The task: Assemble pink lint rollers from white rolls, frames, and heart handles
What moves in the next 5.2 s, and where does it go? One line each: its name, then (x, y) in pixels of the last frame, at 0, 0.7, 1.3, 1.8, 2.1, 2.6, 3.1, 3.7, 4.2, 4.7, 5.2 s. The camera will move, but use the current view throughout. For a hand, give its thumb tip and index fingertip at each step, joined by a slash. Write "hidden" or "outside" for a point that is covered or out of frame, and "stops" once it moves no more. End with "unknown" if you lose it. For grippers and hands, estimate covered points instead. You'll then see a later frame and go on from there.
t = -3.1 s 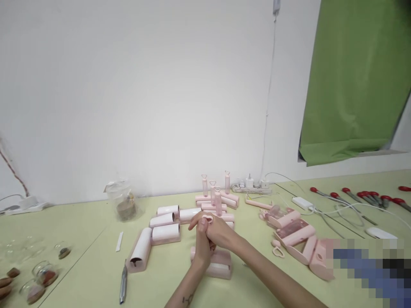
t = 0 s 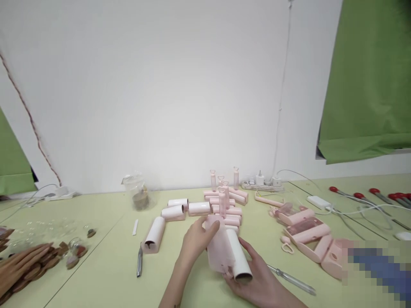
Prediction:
white adhesive roll: (238, 255) (238, 273) (234, 272) (234, 272) (236, 274) (216, 238) (228, 250) (237, 261) (243, 258) (222, 253) (215, 247)
translucent pink roller cover: (219, 248) (208, 249) stops
pink roller frame: (300, 216) (300, 216) (300, 216) (300, 216) (300, 216) (300, 216) (300, 216) (300, 216) (300, 216) (298, 221) (266, 249)
round pink end cap: hidden hidden (214, 239) (223, 245) (221, 245) (196, 227) (215, 248) (227, 267) (237, 283) (223, 275) (219, 268)
left hand: (216, 220)/(212, 218) (208, 256)/(200, 225) (212, 240)/(216, 232) (217, 243)/(227, 240) (226, 260)/(227, 241) (203, 239)/(200, 221) (219, 260)/(217, 241) (233, 281)/(234, 264) (239, 235)/(226, 225) (220, 234)/(217, 230) (214, 230)/(214, 228)
right hand: (236, 239)/(228, 251) (234, 247)/(223, 259) (229, 251)/(213, 258) (229, 250)/(215, 264) (227, 247)/(221, 272) (251, 232)/(232, 228) (251, 243)/(232, 230) (235, 283)/(239, 230) (250, 292)/(240, 217) (282, 216)/(287, 218) (269, 215)/(268, 227)

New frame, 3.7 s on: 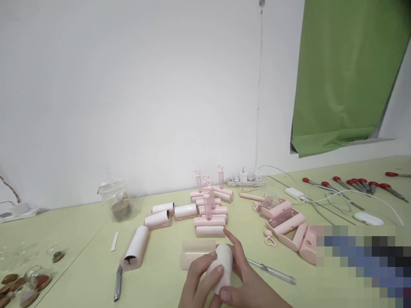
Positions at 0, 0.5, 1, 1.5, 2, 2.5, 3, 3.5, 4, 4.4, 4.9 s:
white adhesive roll: (222, 267) (228, 262) (209, 259) (202, 253) (217, 267) (222, 270) (223, 272) (223, 271) (226, 289) outside outside
pink roller frame: (279, 210) (279, 210) (279, 216) (249, 252) (231, 290) (236, 294) (237, 295) (238, 294) (238, 306) outside outside
round pink end cap: (213, 275) (224, 291) (210, 284) (205, 276) (215, 298) (220, 301) (221, 303) hidden hidden hidden hidden
round pink end cap: hidden hidden hidden hidden (217, 237) (222, 238) (223, 240) (222, 238) (232, 266) (242, 293) outside
left hand: (219, 291)/(219, 272) (224, 239)/(213, 228) (205, 239)/(204, 234) (200, 235)/(200, 233) (220, 248)/(222, 242) (225, 252)/(225, 242) (225, 253)/(227, 242) (237, 276)/(225, 239) outside/(230, 266) outside/(239, 304) outside
right hand: (221, 292)/(225, 231) (236, 299)/(224, 219) (265, 212)/(269, 213) (252, 214)/(252, 225) (229, 239)/(238, 252) (235, 242)/(243, 256) (236, 242)/(243, 256) (236, 241)/(242, 255) (248, 284)/(241, 283) outside outside

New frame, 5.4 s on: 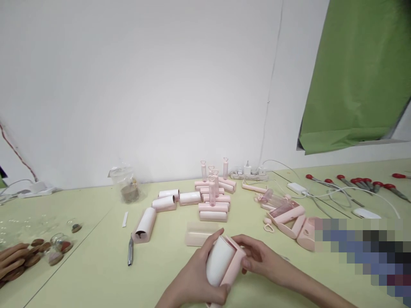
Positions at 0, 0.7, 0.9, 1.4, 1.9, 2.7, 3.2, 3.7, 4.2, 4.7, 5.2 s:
white adhesive roll: (218, 261) (233, 236) (219, 250) (219, 260) (220, 261) (220, 271) (224, 269) (224, 267) (224, 269) (223, 269) (222, 267)
translucent pink roller cover: (199, 235) (217, 254) (221, 264) (219, 267) (218, 269) (219, 278) (221, 274) (219, 273) (219, 273) (219, 273) (227, 279)
pink roller frame: (232, 269) (225, 216) (213, 237) (218, 246) (218, 247) (211, 260) (220, 255) (218, 255) (218, 257) (216, 258) (219, 253)
translucent pink handle tube: hidden hidden hidden hidden (254, 194) (209, 243) (220, 228) (220, 232) (221, 234) (218, 237) (219, 234)
left hand: (222, 292)/(217, 231) (202, 261)/(197, 231) (209, 271)/(204, 245) (207, 267)/(209, 241) (207, 271)/(205, 244) (215, 281)/(204, 259) (214, 282)/(206, 258) (214, 280)/(206, 256) (214, 281)/(206, 256) (212, 277)/(208, 250) (209, 286)/(202, 240)
right hand: (242, 257)/(227, 246) (230, 218)/(221, 212) (210, 237)/(201, 232) (250, 198)/(243, 197) (254, 192)/(251, 190) (214, 246)/(217, 243) (211, 218)/(225, 229) (210, 221)/(223, 230) (206, 227)/(221, 233) (205, 234)/(218, 241) (252, 212)/(245, 212)

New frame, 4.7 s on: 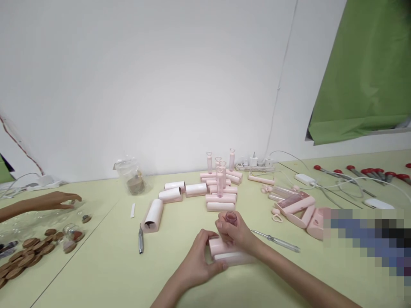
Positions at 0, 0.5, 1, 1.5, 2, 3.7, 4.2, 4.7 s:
white adhesive roll: (234, 258) (230, 253) (236, 258) (237, 257) (238, 262) (225, 250) (188, 218) (200, 210)
translucent pink roller cover: (235, 262) (231, 259) (237, 265) (237, 262) (238, 267) (226, 255) (187, 225) (201, 214)
pink roller frame: (227, 246) (227, 241) (235, 246) (239, 244) (240, 249) (226, 238) (185, 208) (194, 205)
translucent pink handle tube: (230, 228) (229, 224) (234, 224) (232, 224) (235, 227) (218, 225) (178, 200) (194, 189)
pink heart handle cap: (276, 216) (276, 216) (261, 205) (233, 208) (235, 211) (217, 213) (176, 186) (192, 176)
translucent pink roller cover: (154, 226) (154, 226) (154, 226) (154, 226) (154, 226) (154, 226) (154, 226) (155, 217)
left hand: (223, 265)/(218, 239) (221, 273)/(211, 230) (253, 217)/(242, 222) (247, 217)/(238, 225) (255, 228)/(242, 222) (228, 205)/(220, 219) (184, 186)/(184, 198) (172, 197)/(159, 187)
right hand: (216, 224)/(230, 231) (264, 203)/(255, 203) (260, 205)/(259, 210) (232, 209)/(232, 215) (225, 210)/(234, 213) (291, 261)/(274, 252) unknown

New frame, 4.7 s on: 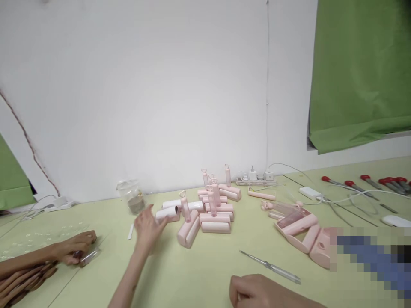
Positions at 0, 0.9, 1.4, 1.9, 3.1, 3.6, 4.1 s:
white adhesive roll: (146, 228) (242, 272) (240, 260) (248, 256) (238, 229) (238, 269) (215, 234)
translucent pink roller cover: (146, 240) (238, 278) (237, 255) (229, 245) (217, 271) stops
round pink end cap: hidden hidden hidden hidden (224, 233) (221, 233) (201, 227)
round pink end cap: hidden hidden hidden (240, 268) hidden (226, 275) (230, 249)
left hand: (164, 217)/(153, 208) (235, 251)/(228, 238) (237, 230)/(231, 232) (222, 220)/(220, 224) (229, 240)/(226, 226) (217, 238)/(224, 227) (206, 237)/(205, 219)
right hand: outside (237, 243)/(226, 243) (238, 237)/(225, 244) (241, 235)/(231, 245) (239, 212)/(225, 215) (229, 238)/(220, 256) (239, 227)/(224, 228)

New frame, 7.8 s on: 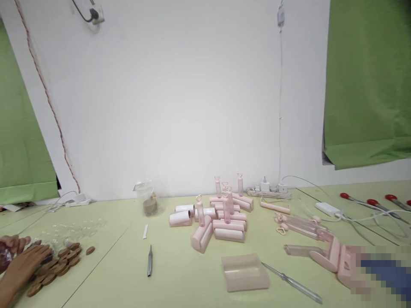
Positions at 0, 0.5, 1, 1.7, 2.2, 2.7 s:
white adhesive roll: hidden hidden (249, 299) (237, 274) (233, 277) (232, 284)
translucent pink roller cover: (245, 272) (245, 272) (245, 272) (244, 291) (243, 292) (238, 293)
pink roller frame: hidden hidden (271, 297) (229, 257) (223, 260) (224, 267)

